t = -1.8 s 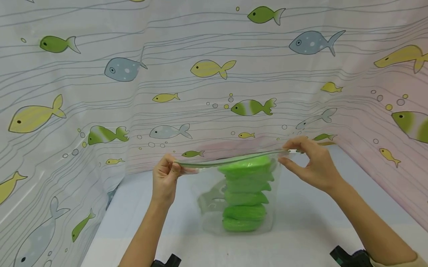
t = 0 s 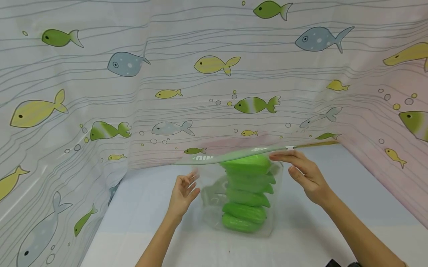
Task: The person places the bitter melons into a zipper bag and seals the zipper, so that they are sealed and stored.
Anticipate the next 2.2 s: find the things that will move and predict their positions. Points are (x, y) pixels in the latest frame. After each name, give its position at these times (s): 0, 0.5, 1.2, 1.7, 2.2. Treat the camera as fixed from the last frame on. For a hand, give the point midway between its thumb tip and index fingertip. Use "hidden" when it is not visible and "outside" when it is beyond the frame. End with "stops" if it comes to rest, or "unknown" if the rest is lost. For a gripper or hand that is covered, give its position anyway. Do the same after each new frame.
clear zipper bag of green bitter melons: (239, 191) (239, 191) (242, 203) (242, 206) hidden
left hand: (190, 187) (196, 195) (205, 208) (208, 212) unknown
right hand: (277, 162) (278, 160) (271, 155) (260, 162) unknown

